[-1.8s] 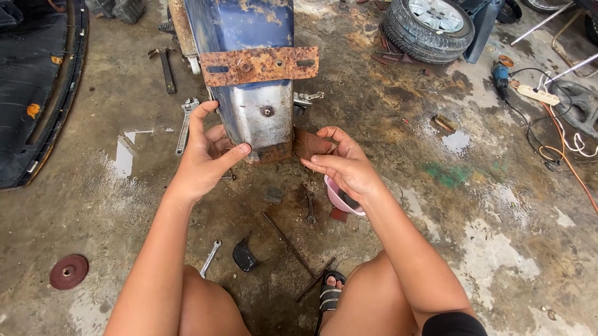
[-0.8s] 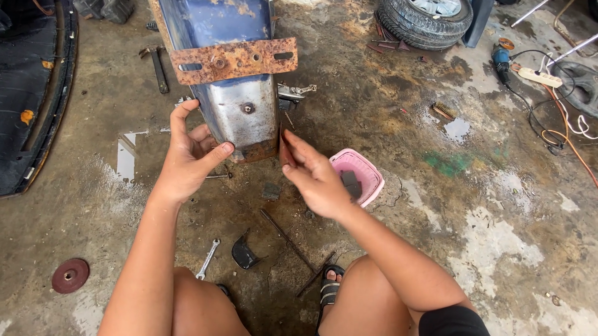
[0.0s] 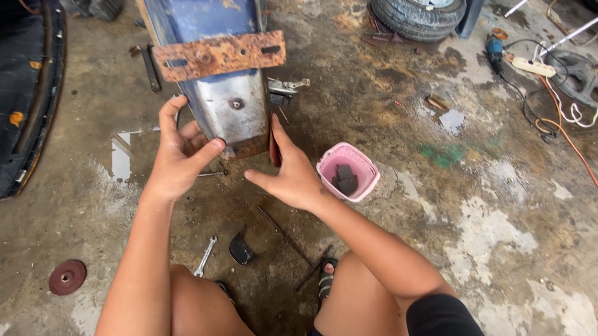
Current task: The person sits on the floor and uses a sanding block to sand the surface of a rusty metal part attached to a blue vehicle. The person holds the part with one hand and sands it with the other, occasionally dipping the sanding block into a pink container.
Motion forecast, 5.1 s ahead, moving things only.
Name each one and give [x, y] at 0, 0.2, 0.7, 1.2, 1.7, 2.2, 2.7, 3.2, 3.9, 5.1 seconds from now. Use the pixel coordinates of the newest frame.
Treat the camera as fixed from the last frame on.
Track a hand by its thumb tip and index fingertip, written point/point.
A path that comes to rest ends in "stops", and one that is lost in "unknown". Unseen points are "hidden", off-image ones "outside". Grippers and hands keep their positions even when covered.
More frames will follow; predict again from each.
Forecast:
left hand: [224, 144]/[189, 100] [226, 144]/[188, 99] [225, 145]/[190, 101] [219, 143]/[188, 105] [232, 127]/[192, 106] [226, 116]/[189, 106] [153, 118]/[168, 120] [188, 127]/[179, 121] [219, 131]/[177, 91] [223, 130]/[184, 91]
right hand: [246, 172]/[276, 115] [236, 184]/[272, 120] [226, 170]/[268, 110] [233, 171]/[270, 108] [229, 175]/[270, 111] [220, 176]/[264, 109] [225, 170]/[267, 107] [223, 177]/[266, 107] [218, 190]/[262, 108] [248, 177]/[276, 114]

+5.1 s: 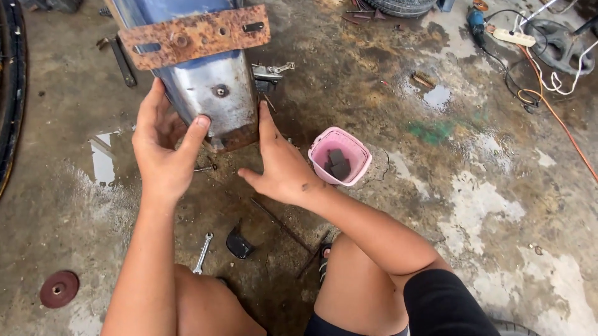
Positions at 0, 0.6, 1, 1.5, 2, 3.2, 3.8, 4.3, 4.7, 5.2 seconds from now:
reddish-brown sandpaper: hidden [256, 165] [261, 145] [254, 144] [259, 126] [266, 109] stops
dark gray sandpaper piece: [336, 161] [336, 161] [336, 161] [336, 161] [336, 161] [336, 161] [330, 157] [325, 154] [328, 162] [327, 166]
left hand: [208, 121]/[160, 81] [208, 122]/[155, 80] [203, 119]/[156, 79] [204, 120]/[158, 79] [272, 136]/[166, 87] [263, 107]/[168, 77] [259, 116]/[173, 83] [260, 106]/[165, 78] [259, 109]/[166, 78] [261, 114]/[168, 81]
right hand: [240, 169]/[263, 99] [230, 202]/[263, 126] [234, 172]/[257, 103] [232, 185]/[260, 104] [267, 162]/[256, 94] [342, 162]/[347, 163] [326, 163]/[337, 156] [329, 150]/[327, 147] [326, 161]/[330, 161] [330, 167]/[335, 169]

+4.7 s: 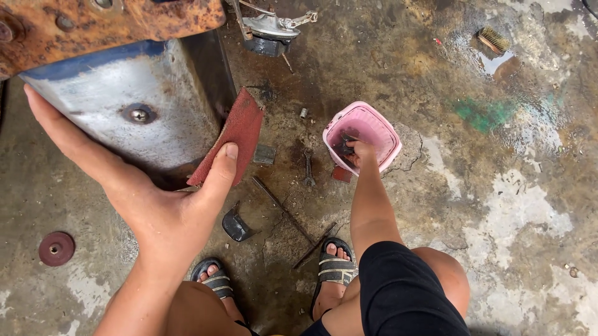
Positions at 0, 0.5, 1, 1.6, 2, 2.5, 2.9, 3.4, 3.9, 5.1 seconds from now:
reddish-brown sandpaper: [235, 136] [237, 138] [228, 135] [218, 169] [213, 177] [211, 166] [195, 175] [194, 184] [185, 206] [205, 193]
dark gray sandpaper piece: [347, 148] [345, 151] [349, 142] [354, 59] [233, 76] [352, 151] [343, 188] stops
left hand: [226, 136]/[31, 96] [230, 140]/[38, 100] [222, 140]/[22, 98] [219, 165]/[35, 110] [211, 163]/[15, 116] [208, 163]/[16, 114] [205, 170]/[4, 122] [155, 213]/outside [99, 187]/outside [99, 181]/[1, 128]
right hand: [345, 144]/[350, 144] [348, 151]/[354, 152] [358, 141]/[355, 141] [368, 57]/[363, 39] [259, 19]/[273, 32] [343, 121]/[366, 75] [200, 213]/[229, 132] [152, 233]/[215, 118] [108, 277]/[198, 123] [139, 249]/[222, 114]

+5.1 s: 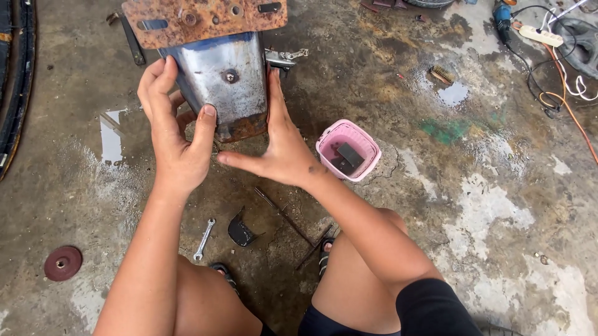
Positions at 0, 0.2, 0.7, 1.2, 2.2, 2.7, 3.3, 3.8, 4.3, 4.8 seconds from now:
reddish-brown sandpaper: [267, 119] [268, 120] [264, 115] [265, 121] [266, 131] [265, 124] [259, 130] [268, 105] [257, 129] [251, 135]
right hand: [221, 160]/[276, 73] [223, 178]/[276, 86] [215, 169]/[274, 74] [222, 150]/[277, 71] [225, 185]/[276, 98] [217, 180]/[277, 91] [206, 190]/[275, 96] [215, 152]/[285, 75] [213, 179]/[278, 93] [205, 194]/[270, 99]

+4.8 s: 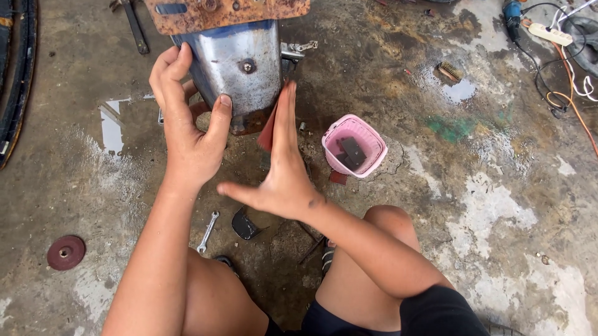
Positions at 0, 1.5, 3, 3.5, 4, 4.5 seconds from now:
reddish-brown sandpaper: [267, 131] [278, 122] [281, 91] [305, 93] [302, 91] [287, 102]
right hand: [219, 189]/[287, 94] [232, 171]/[295, 84] [297, 48]/[289, 40] [328, 46]/[304, 77] [314, 40]/[302, 73] [295, 43]/[300, 78]

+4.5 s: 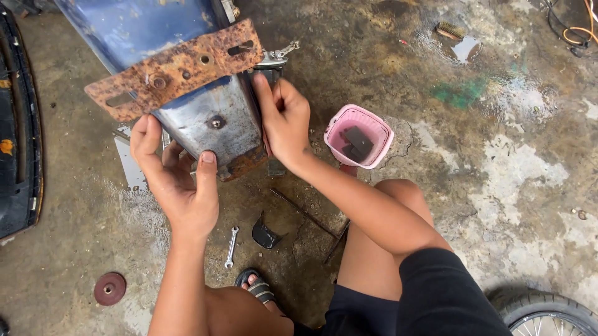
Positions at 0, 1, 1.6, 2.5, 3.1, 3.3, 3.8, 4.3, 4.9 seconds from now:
reddish-brown sandpaper: [267, 140] [263, 133] [264, 128] [262, 141] [266, 142] [264, 148] [266, 135] [265, 133] [268, 137]
right hand: [262, 81]/[276, 113] [257, 69]/[278, 101] [261, 73]/[277, 104] [259, 78]/[278, 112] [263, 79]/[273, 109] [261, 85]/[277, 116] [261, 74]/[278, 106] [265, 75]/[279, 106] [265, 81]/[280, 110]

